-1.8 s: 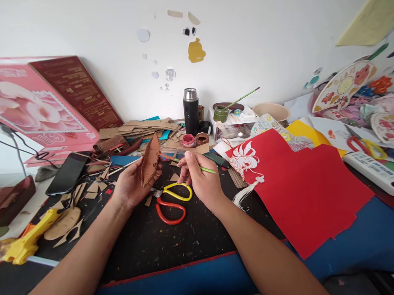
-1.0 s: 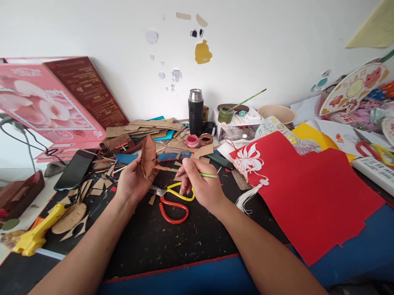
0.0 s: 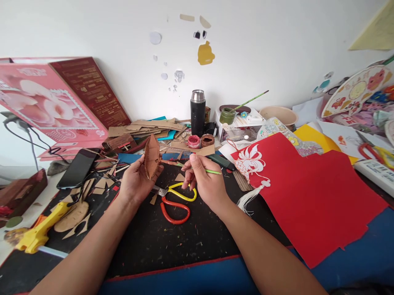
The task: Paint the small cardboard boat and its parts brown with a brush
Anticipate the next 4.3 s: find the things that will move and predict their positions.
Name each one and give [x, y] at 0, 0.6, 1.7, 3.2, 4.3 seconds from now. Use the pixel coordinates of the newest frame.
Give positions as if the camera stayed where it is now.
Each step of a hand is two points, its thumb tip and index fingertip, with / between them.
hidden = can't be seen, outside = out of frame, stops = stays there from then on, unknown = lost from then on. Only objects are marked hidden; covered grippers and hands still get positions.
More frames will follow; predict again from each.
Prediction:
green paintbrush with brown-stained tip: [190, 167] [186, 174] [184, 177] [184, 173] [185, 176]
left hand: [145, 158]/[152, 148] [142, 157]/[150, 146] [142, 156]/[148, 146] [153, 156]/[158, 151] [150, 156]/[155, 153]
right hand: [191, 153]/[184, 171] [184, 159]/[179, 179] [183, 157]/[179, 181] [191, 152]/[180, 175] [192, 152]/[184, 177]

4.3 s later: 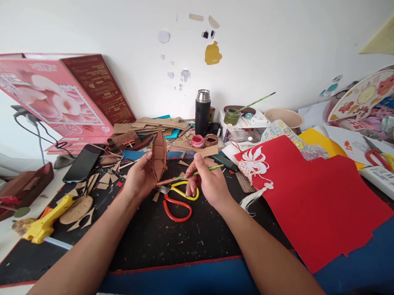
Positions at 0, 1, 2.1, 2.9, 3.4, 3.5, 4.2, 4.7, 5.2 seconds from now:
small brown cardboard boat: [159, 157] [164, 158] [164, 156] [166, 159] [167, 160] [166, 160] [169, 161] [165, 158] [169, 160]
green paintbrush with brown-stained tip: [190, 175] [193, 167] [195, 165] [194, 167] [194, 169] [194, 169] [197, 164] stops
left hand: [154, 153]/[159, 151] [160, 156]/[165, 145] [159, 155]/[165, 148] [160, 156]/[166, 152] [161, 158]/[167, 150] [161, 157]/[166, 147] [164, 160]/[168, 153] [160, 158]/[164, 149] [164, 160]/[170, 153]
right hand: [197, 151]/[188, 176] [200, 148]/[189, 168] [203, 148]/[189, 166] [197, 154]/[186, 170] [195, 155]/[185, 173] [195, 155]/[186, 173] [204, 149]/[191, 166] [205, 148]/[192, 169] [202, 151]/[189, 168]

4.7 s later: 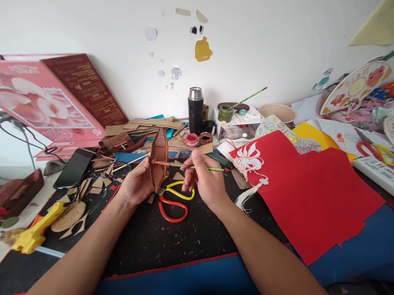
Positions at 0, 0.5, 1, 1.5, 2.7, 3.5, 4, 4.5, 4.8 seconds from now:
small brown cardboard boat: [159, 159] [162, 161] [156, 157] [147, 153] [154, 155] [161, 159] stops
green paintbrush with brown-stained tip: [187, 166] [187, 163] [183, 171] [183, 177] [186, 165] [188, 167] [191, 165] [192, 164] [189, 167]
left hand: [153, 159]/[157, 149] [157, 160]/[162, 153] [151, 156]/[154, 149] [142, 151]/[143, 148] [150, 155]/[152, 148] [157, 158]/[159, 151] stops
right hand: [195, 147]/[185, 168] [192, 150]/[182, 168] [185, 154]/[180, 176] [184, 155]/[181, 180] [186, 153]/[181, 170] [182, 158]/[178, 173] [187, 155]/[179, 167] [188, 153]/[181, 167] [186, 155]/[180, 172]

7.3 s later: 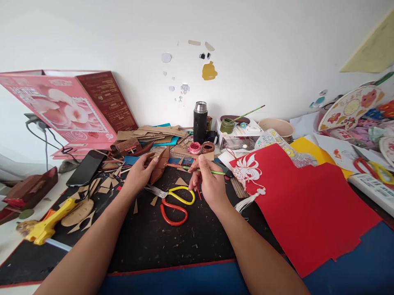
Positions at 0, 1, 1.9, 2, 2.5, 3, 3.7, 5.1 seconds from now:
green paintbrush with brown-stained tip: [196, 170] [194, 170] [194, 170] [192, 170] [192, 171] [193, 169] [220, 143] [216, 147]
left hand: [158, 158]/[157, 154] [163, 167]/[157, 156] [161, 169]/[154, 156] [160, 169]/[154, 156] [164, 171]/[158, 154] [158, 169]/[154, 156] [163, 167]/[153, 156] [162, 168]/[158, 156]
right hand: [200, 152]/[191, 171] [198, 153]/[190, 173] [197, 154]/[190, 173] [196, 155]/[189, 174] [195, 157]/[188, 175] [196, 155]/[189, 171] [222, 127]/[219, 144] [217, 132]/[218, 144]

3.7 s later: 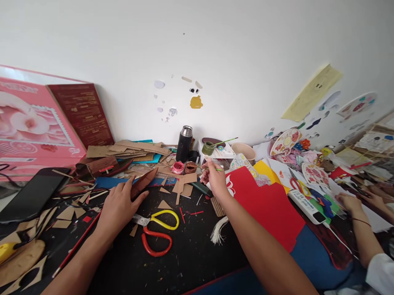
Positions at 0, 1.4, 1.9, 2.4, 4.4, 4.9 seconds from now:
right hand: [207, 155]/[203, 167] [202, 158]/[202, 166] [210, 155]/[207, 165] [226, 136]/[225, 145] [219, 139]/[217, 146] [218, 138]/[214, 145]

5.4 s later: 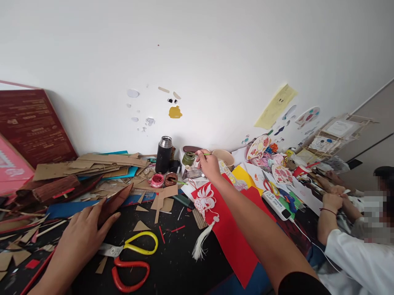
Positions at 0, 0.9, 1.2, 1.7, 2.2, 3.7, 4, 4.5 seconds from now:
green paintbrush with green-stained tip: [203, 154] [208, 156] [208, 157] [209, 157] [193, 170] [156, 202] [151, 207] [154, 204]
green paint jar: [188, 159] [188, 159] [191, 157] [193, 154] [170, 175] [136, 211] stops
right hand: [198, 150]/[195, 156] [206, 151]/[201, 157] [206, 151]/[200, 157] [207, 150]/[201, 156] [192, 163]/[185, 172] [158, 194]/[153, 205] [148, 201]/[142, 215] [151, 198]/[148, 212]

